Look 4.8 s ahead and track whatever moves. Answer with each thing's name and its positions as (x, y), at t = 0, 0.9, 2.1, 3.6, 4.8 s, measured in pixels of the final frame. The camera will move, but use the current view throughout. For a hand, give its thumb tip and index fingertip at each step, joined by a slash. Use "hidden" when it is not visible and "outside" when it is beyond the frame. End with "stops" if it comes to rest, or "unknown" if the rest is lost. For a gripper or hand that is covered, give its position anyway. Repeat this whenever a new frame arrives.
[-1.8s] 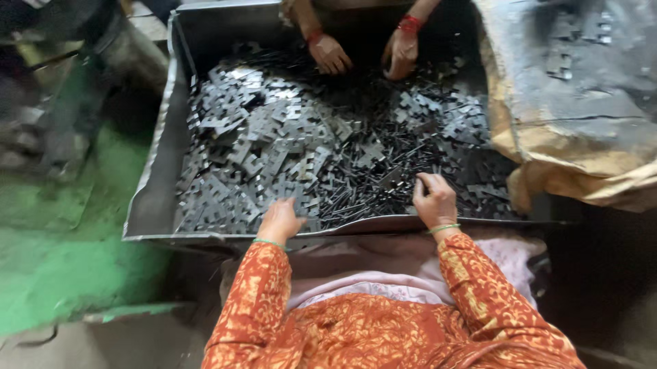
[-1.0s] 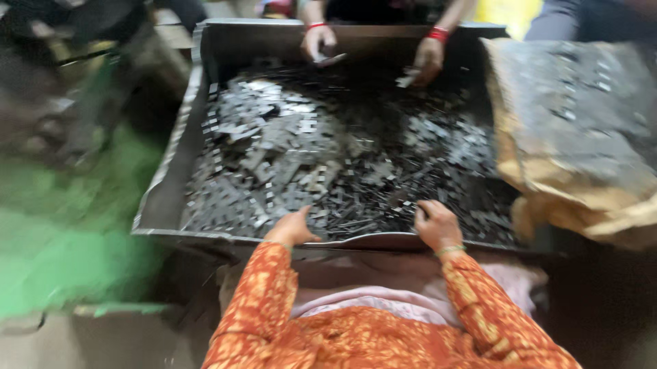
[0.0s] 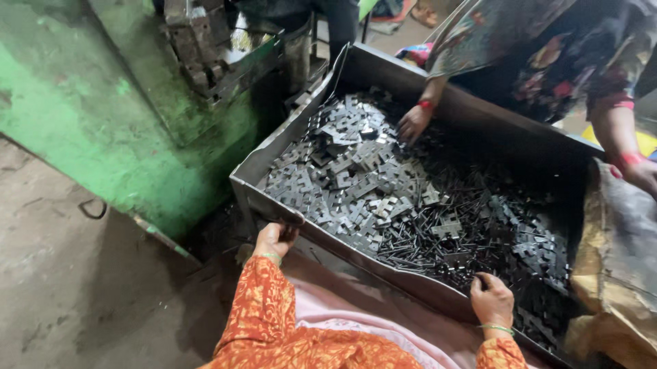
U-shaped metal tongs: (289, 230) (418, 236) (539, 294) (452, 237) (427, 246)
left hand: (289, 216)/(288, 210) (429, 284)/(428, 270) (356, 228)/(351, 205) (352, 233)/(345, 229) (408, 262)/(409, 251)
right hand: (476, 273)/(478, 269) (431, 317)/(445, 263) (555, 314)/(555, 295) (447, 236)/(454, 234) (410, 261)/(421, 244)

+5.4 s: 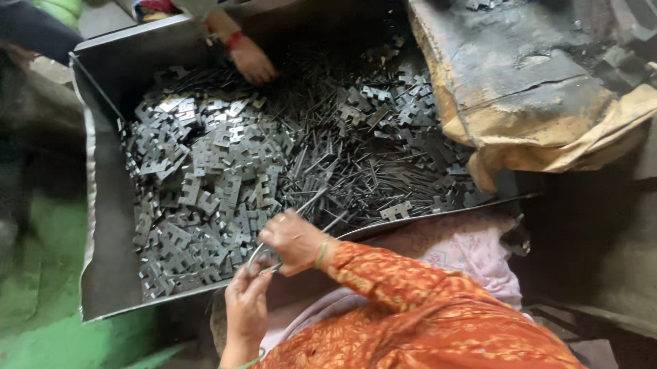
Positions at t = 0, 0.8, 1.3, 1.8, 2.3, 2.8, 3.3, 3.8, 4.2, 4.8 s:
U-shaped metal tongs: (287, 234) (309, 170) (367, 140) (405, 100) (411, 147) (341, 188) (423, 177) (312, 215) (378, 148) (345, 189)
left hand: (266, 273)/(263, 261) (243, 248)/(231, 241) (245, 246)/(229, 242) (240, 256)/(230, 256) (242, 255)/(234, 256) (242, 259)/(237, 259) (243, 262)/(238, 263) (239, 259)/(235, 261) stops
right hand: (279, 265)/(270, 243) (291, 177)/(300, 175) (354, 150)/(339, 138) (390, 110)/(385, 97) (398, 153)/(404, 140) (331, 202)/(327, 186) (413, 177)/(424, 169) (306, 217)/(303, 199) (372, 157)/(368, 139) (335, 189)/(332, 173)

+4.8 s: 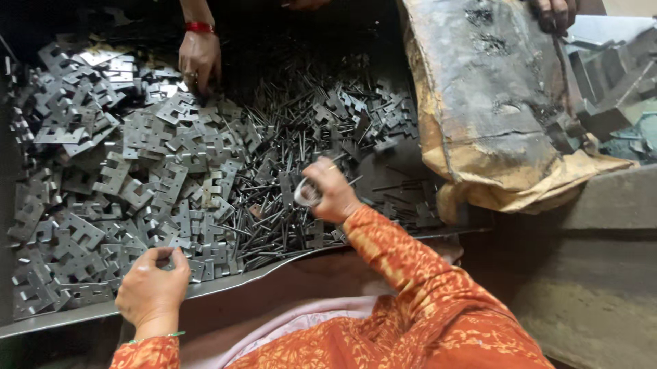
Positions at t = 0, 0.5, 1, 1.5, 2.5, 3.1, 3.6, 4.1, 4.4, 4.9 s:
U-shaped metal tongs: (316, 190) (375, 172) (403, 162) (355, 170) (166, 222) (96, 98) (87, 114) (169, 200) (230, 205) (140, 219)
left hand: (176, 251)/(168, 252) (173, 258)/(169, 263) (175, 263)/(170, 266) (179, 252)/(172, 253) (163, 208)/(195, 184) (92, 222)/(60, 216) (113, 221)/(74, 214) (92, 227)/(51, 225) (94, 227)/(59, 225) (194, 233)/(192, 231)
right hand: (306, 188)/(306, 170) (368, 173)/(369, 163) (384, 175)/(394, 168) (352, 167)/(358, 170) (245, 272)/(167, 272) (137, 141)/(140, 111) (123, 143)/(111, 87) (236, 214)/(198, 163) (286, 224)/(263, 181) (196, 239)/(173, 190)

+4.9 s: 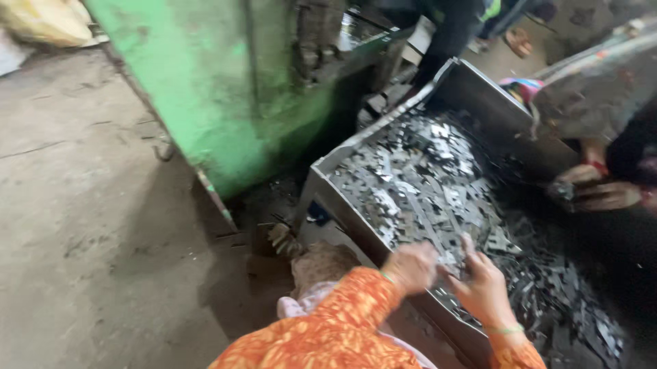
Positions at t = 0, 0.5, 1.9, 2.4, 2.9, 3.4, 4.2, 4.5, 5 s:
U-shaped metal tongs: (439, 234) (376, 234) (363, 227) stops
notched steel hinge leaf: hidden hidden hidden hidden hidden hidden (433, 267) (431, 270) (458, 286)
left hand: (434, 265)/(430, 263) (441, 304)/(426, 280) (433, 293)/(430, 278) (441, 305)/(439, 279) (456, 319)/(460, 293) outside (418, 290)/(426, 280) (416, 296)/(425, 279) (453, 274)/(453, 273)
right hand: (443, 271)/(462, 237) (422, 258)/(433, 229) outside outside outside outside (503, 365)/(512, 331) outside/(515, 344) (505, 360)/(514, 348)

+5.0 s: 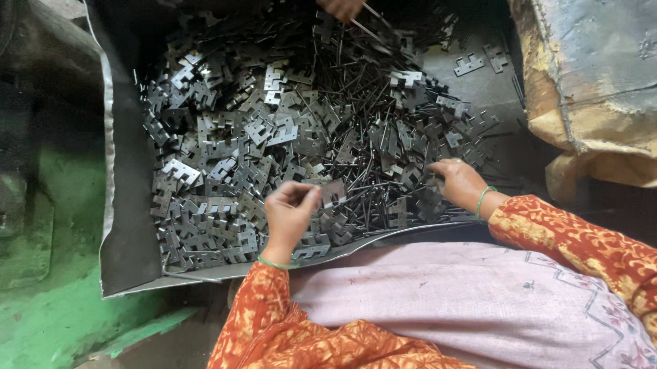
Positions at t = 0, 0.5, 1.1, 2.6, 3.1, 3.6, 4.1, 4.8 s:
notched steel hinge leaf: (331, 193) (329, 175) (357, 182) (324, 181) (313, 179) (380, 177) (377, 179) (624, 43)
steel hinge leaf with pin: hidden hidden hidden hidden (440, 185) (435, 171) (380, 181) (624, 43)
left hand: (317, 190)/(316, 189) (348, 179)/(350, 166) (372, 183)/(363, 181) (329, 181)/(324, 175) (312, 177)/(305, 150) (382, 178)/(381, 170) (351, 166)/(377, 160) (313, 193)/(304, 187)
right hand: (427, 181)/(425, 164) (445, 190)/(435, 171) (432, 171)/(422, 157) (437, 183)/(432, 162) (438, 194)/(434, 184) (450, 163)/(445, 152) (396, 198)/(373, 171) (625, 75)/(644, 29)

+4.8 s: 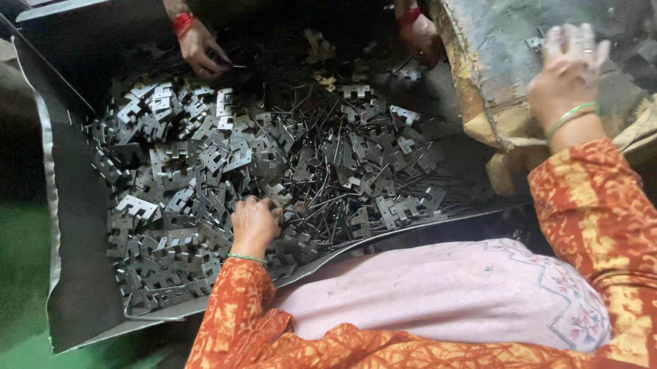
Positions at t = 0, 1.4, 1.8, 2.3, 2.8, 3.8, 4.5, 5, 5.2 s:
notched steel hinge leaf: (275, 203) (296, 187) (342, 197) (533, 37) (538, 65) hidden hidden hidden hidden
steel hinge leaf with pin: hidden (383, 158) (346, 197) (533, 37) (538, 65) hidden hidden hidden hidden
notched steel hinge leaf: hidden hidden hidden hidden (289, 191) (330, 200) (341, 199) (578, 19) (532, 42)
steel hinge leaf with pin: hidden hidden hidden hidden hidden (406, 165) (345, 199) (578, 19) (532, 42)
left hand: (279, 210)/(270, 205) (281, 166)/(292, 175) (327, 178)/(341, 175) (285, 219)/(278, 189) (286, 197)/(289, 185) (321, 204)/(323, 197) (317, 183)/(338, 176) (267, 206)/(271, 197) (268, 208)/(274, 200)
right hand: (544, 72)/(552, 31) (390, 164)/(382, 153) (365, 208)/(339, 189) (540, 57)/(548, 30) (397, 212)/(372, 190) (405, 171)/(392, 156) (351, 210)/(327, 181) (556, 40)/outside (537, 59)/(540, 26)

